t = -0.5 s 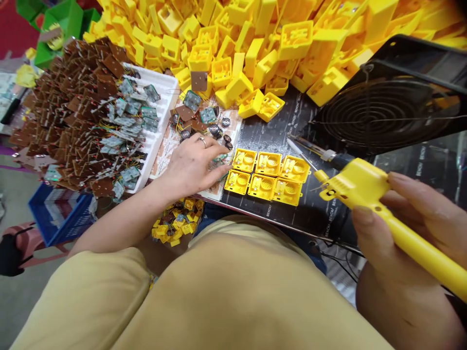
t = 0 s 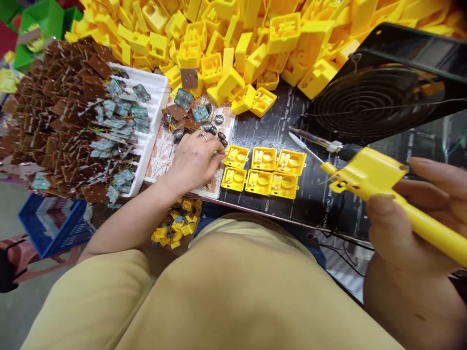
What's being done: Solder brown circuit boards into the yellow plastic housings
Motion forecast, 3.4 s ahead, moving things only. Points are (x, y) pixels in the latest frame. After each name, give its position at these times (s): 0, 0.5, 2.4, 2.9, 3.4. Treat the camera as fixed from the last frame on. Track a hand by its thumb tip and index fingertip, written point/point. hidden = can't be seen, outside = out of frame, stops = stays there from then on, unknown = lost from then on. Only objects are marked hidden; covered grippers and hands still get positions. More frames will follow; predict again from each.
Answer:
yellow soldering gun: (383, 193) (401, 182) hidden hidden (352, 208)
left hand: (221, 153)/(221, 155) (227, 150)/(227, 151) (250, 147)/(248, 151) (249, 147)/(253, 151) (250, 158)/(247, 163)
right hand: (357, 198)/(427, 168) (432, 182)/(441, 162) unknown

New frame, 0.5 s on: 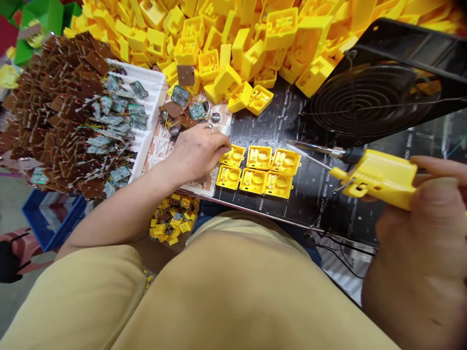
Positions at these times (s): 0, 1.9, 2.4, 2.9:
yellow soldering gun: (390, 183) hidden hidden (342, 208)
left hand: (222, 149)/(223, 150) (245, 146)/(243, 150) (244, 146)/(248, 151) (244, 157)/(242, 162)

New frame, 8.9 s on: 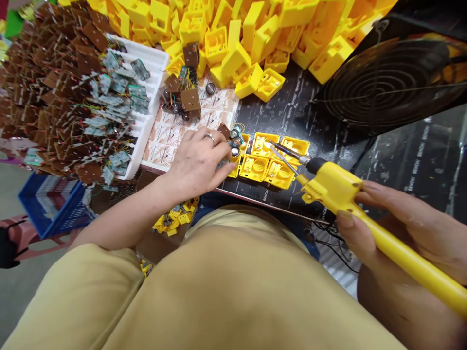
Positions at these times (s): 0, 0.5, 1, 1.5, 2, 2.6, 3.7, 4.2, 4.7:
yellow soldering gun: (354, 209) (355, 208) (283, 162) (326, 178) (356, 217) (352, 217) (357, 213) (362, 199) (367, 183)
wired circuit board with green face: (224, 132) (223, 133) (223, 132) (222, 133) (223, 131) (222, 131) hidden (222, 167) (222, 167)
yellow plastic housing: (279, 174) (279, 174) (269, 174) (278, 174) stops
left hand: (231, 162)/(225, 159) (229, 158)/(225, 160) (232, 155)/(227, 157) (238, 164)/(238, 169) (239, 163)/(238, 168) (240, 164)/(236, 170) (240, 162)/(233, 170) (228, 148)/(226, 149) (248, 120)/(243, 127)
right hand: (329, 212)/(359, 181) (333, 207)/(365, 181) (254, 182)/(257, 173) (274, 187)/(282, 180) (333, 218)/(351, 184) (337, 224)/(341, 197) (351, 233)/(368, 203) unknown

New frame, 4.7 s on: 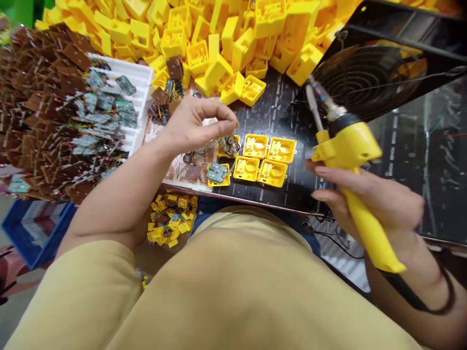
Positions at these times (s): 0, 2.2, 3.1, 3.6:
yellow soldering gun: (352, 175) hidden (370, 223) (348, 228)
left hand: (237, 126)/(233, 133) (255, 172)/(250, 175) (257, 160)/(253, 167) (261, 161)/(255, 167)

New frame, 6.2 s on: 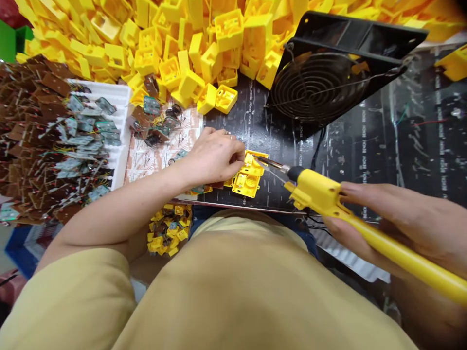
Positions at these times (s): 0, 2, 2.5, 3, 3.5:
yellow soldering gun: (344, 212) hidden hidden hidden (342, 182)
left hand: (238, 161)/(236, 165) (242, 160)/(240, 167) (205, 140)/(204, 144) (225, 163)/(218, 159) (211, 153)/(217, 152)

